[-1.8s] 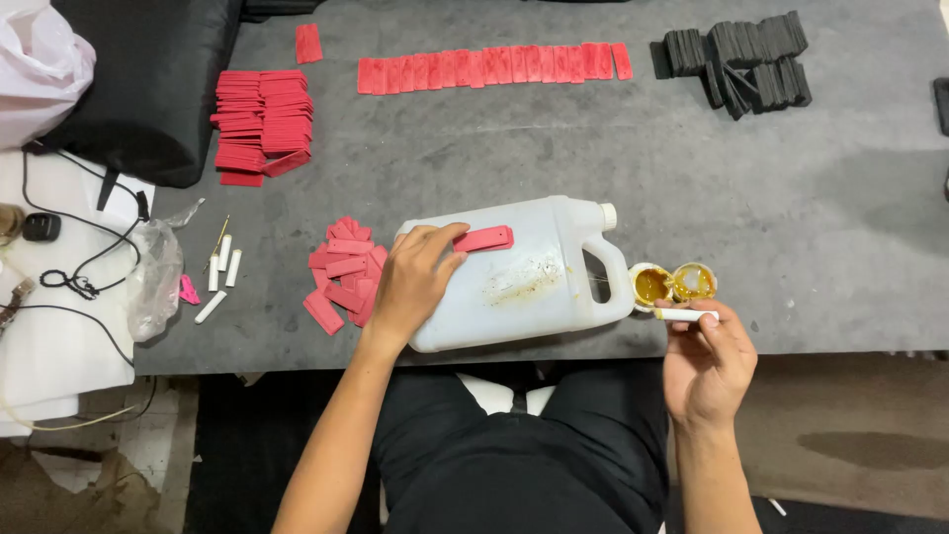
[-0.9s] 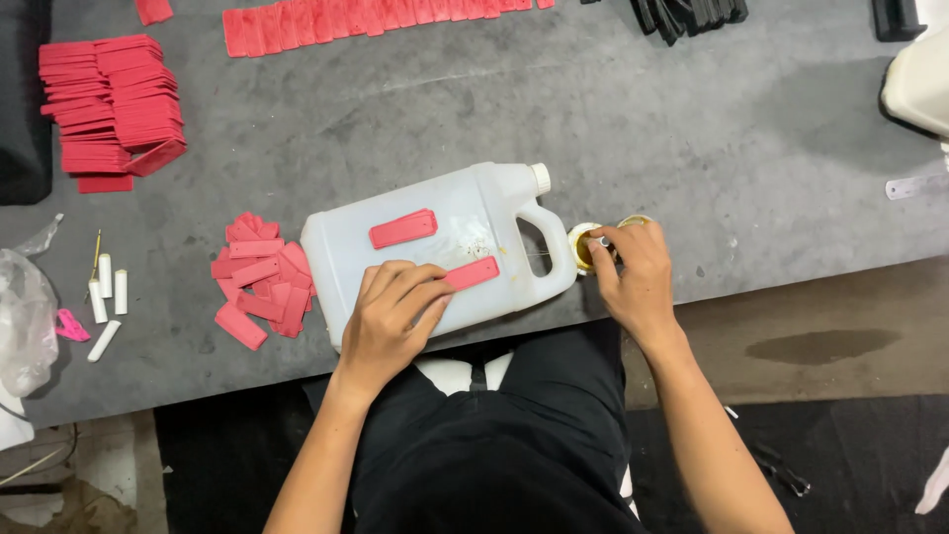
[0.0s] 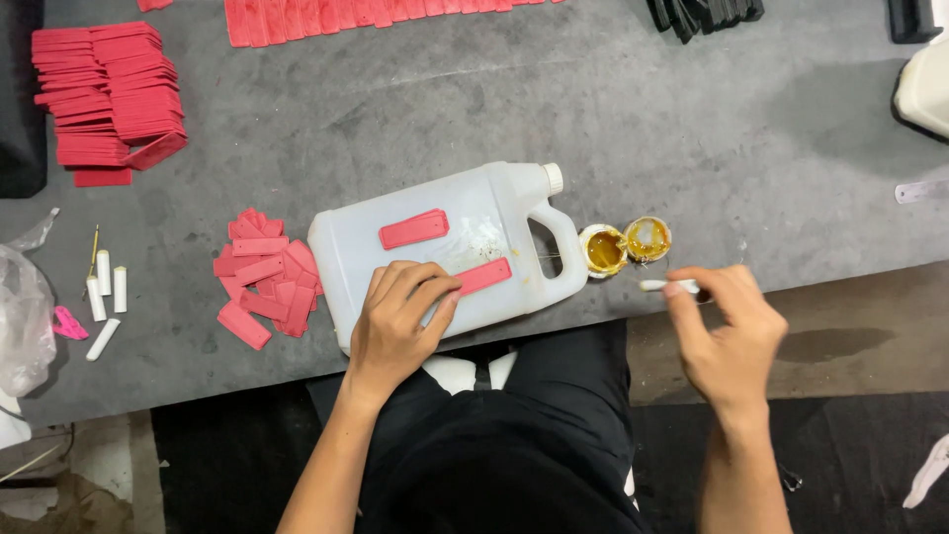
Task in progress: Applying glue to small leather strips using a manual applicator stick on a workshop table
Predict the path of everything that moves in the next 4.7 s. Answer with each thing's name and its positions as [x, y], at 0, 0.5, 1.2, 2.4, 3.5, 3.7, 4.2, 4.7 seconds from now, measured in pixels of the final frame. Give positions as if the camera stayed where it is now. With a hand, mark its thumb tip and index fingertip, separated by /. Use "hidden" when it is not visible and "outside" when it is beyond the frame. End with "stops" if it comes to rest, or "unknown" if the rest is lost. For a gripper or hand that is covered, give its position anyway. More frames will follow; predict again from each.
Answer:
white glue applicator stick: [670, 286] [815, 301] [494, 273] [463, 279] [470, 288] [506, 273] [508, 277] [489, 277]
left hand: [452, 290]/[454, 287] [450, 291]/[451, 290] [445, 290]/[443, 280] [389, 278]/[412, 265] [401, 279]/[423, 267] stops
right hand: [672, 279]/[670, 279] [836, 320]/[840, 306] [498, 275]/[496, 265] [466, 279]/[462, 271] [470, 288]/[466, 283] [501, 264]/[503, 260] [504, 273]/[501, 270] [490, 276]/[487, 273]

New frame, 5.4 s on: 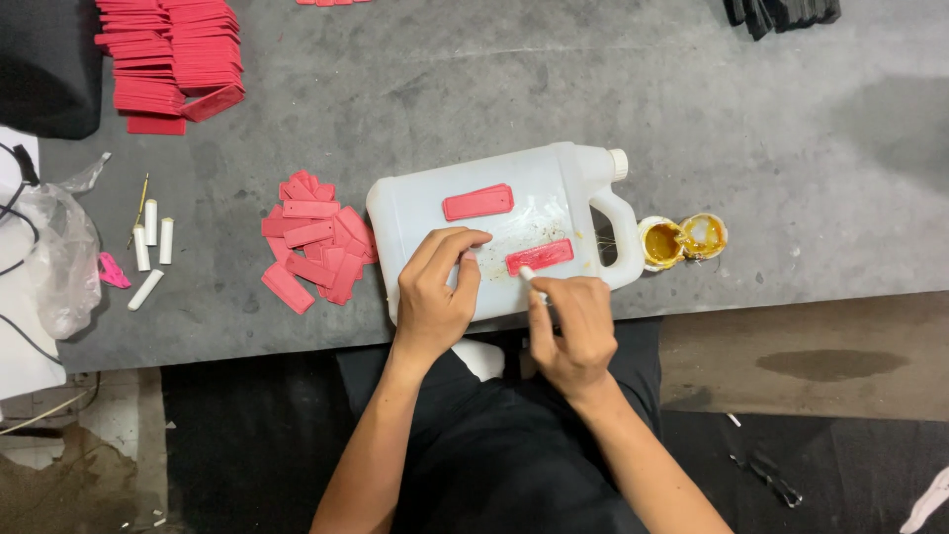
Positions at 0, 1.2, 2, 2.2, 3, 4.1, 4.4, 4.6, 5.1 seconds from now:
white glue applicator stick: [534, 282] [678, 243] [640, 274] [583, 254] [594, 263] [613, 270] [681, 244] [672, 242] [675, 275]
right hand: [535, 288]/[532, 283] [669, 241]/[674, 236] [640, 273]/[644, 264] [583, 255]/[578, 245] [584, 263]/[581, 259] [606, 262]/[602, 262] [682, 242]/[681, 237] [666, 238]/[666, 235] [677, 275]/[676, 270]

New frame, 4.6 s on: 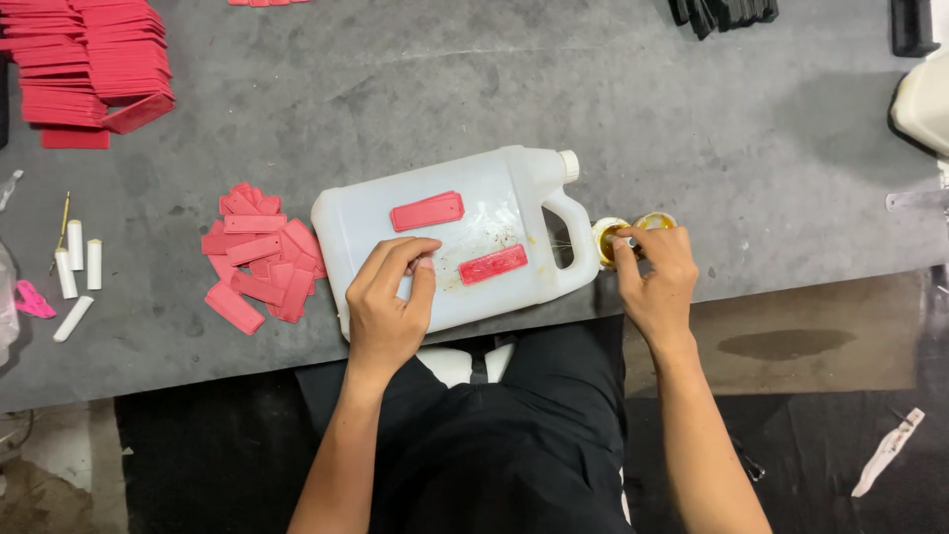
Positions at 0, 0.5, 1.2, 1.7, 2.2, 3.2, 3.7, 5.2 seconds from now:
white glue applicator stick: [626, 242] [630, 275] [537, 259] [532, 254] [542, 266] [606, 303] [611, 289] [357, 76]
red leather strip: [492, 264] [492, 264] [492, 264] [492, 264] [492, 264] [491, 266] [498, 262] [228, 29]
left hand: [420, 256]/[438, 247] [420, 255]/[438, 246] [422, 256]/[439, 249] [421, 258]/[438, 247] [420, 257]/[437, 246] [470, 283]/[476, 268] [471, 283]/[473, 253] [200, 4]/outside
right hand: [620, 238]/[620, 236] [632, 274]/[630, 270] [533, 261]/[532, 250] [526, 248]/[523, 241] [536, 266]/[531, 260] [615, 306]/[612, 298] [617, 291]/[617, 284] [363, 63]/[356, 62]

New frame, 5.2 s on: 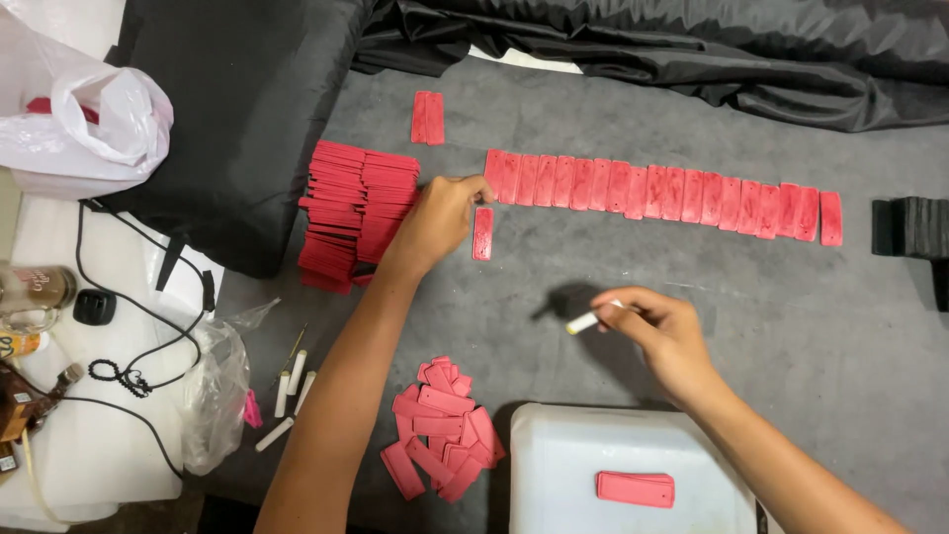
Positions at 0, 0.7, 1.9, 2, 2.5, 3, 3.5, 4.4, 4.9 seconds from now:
white glue applicator stick: [593, 317] [560, 280] outside outside outside outside outside outside outside
red leather strip: hidden hidden hidden hidden hidden hidden hidden [516, 493] [534, 502]
left hand: [464, 204]/[484, 206] [474, 276]/[480, 259] [457, 443]/[454, 424] [476, 449]/[457, 416] [467, 429]/[462, 395] [463, 440]/[466, 419] [444, 427]/[460, 402] [499, 512]/[541, 468] [642, 524]/[683, 525]
right hand: [605, 310]/[595, 303] [570, 270]/[558, 266] outside outside outside outside outside outside outside

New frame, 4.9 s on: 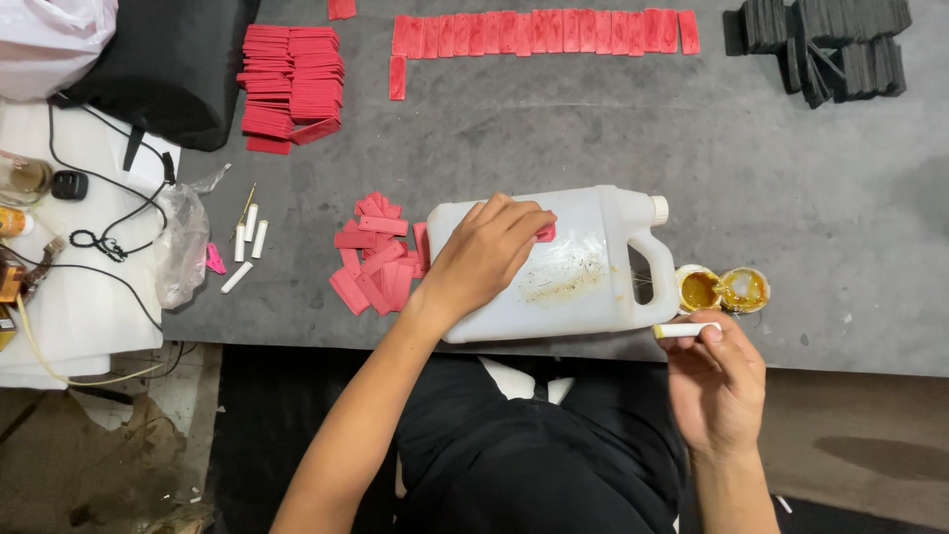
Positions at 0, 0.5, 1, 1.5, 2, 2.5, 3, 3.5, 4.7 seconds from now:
white glue applicator stick: [687, 329] [699, 333] [704, 333] [701, 331] [751, 303] [720, 292] [726, 339] [795, 307] [584, 276]
red leather strip: [437, 240] [453, 247] [470, 254] [545, 273] [569, 279] [573, 277] [564, 280] [560, 279] [555, 278]
left hand: [520, 235]/[548, 222] [520, 245]/[526, 200] [469, 264]/[464, 238] [537, 273]/[534, 274] [563, 289]/[565, 288] [541, 282]/[544, 281] [528, 290]/[532, 277] stops
right hand: [708, 330]/[691, 326] [721, 334]/[706, 328] [727, 334]/[711, 326] [723, 333]/[706, 327] [758, 310]/[769, 298] [717, 286]/[722, 283] [729, 335]/[725, 332] [809, 306]/[807, 305] [584, 275]/[585, 270]

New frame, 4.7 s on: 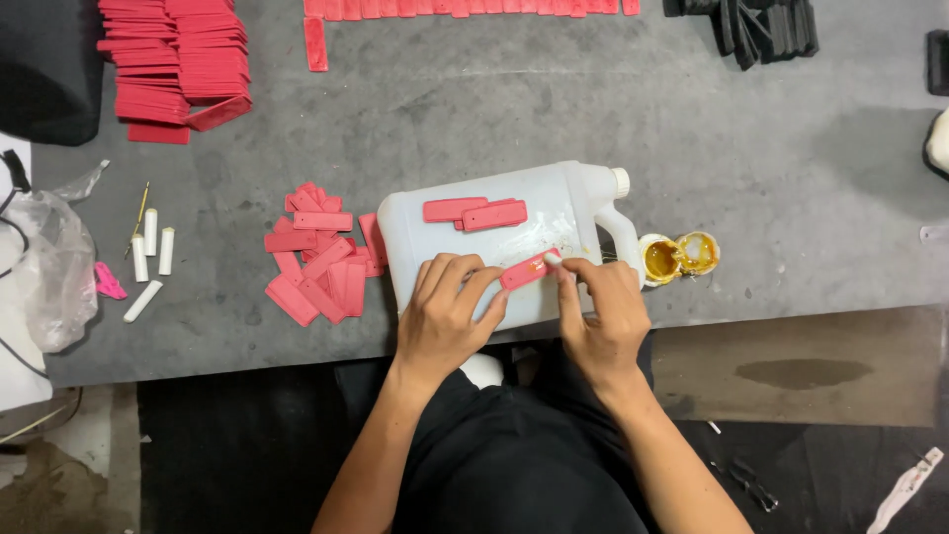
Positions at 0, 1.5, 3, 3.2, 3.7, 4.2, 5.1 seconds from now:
white glue applicator stick: [562, 266] [541, 266] [563, 267] [546, 285] [534, 278] [537, 287] [505, 279]
left hand: [506, 285]/[498, 274] [486, 282]/[491, 273] [504, 283]/[493, 276] [504, 283]/[493, 276] [482, 281]/[489, 264] [462, 277]/[480, 256] [446, 276]/[475, 253]
right hand: [562, 264]/[563, 259] [541, 266]/[539, 264] [567, 264]/[562, 268] [549, 284]/[544, 288] [537, 280]/[531, 281] [541, 288]/[537, 290] [506, 278]/[502, 279]

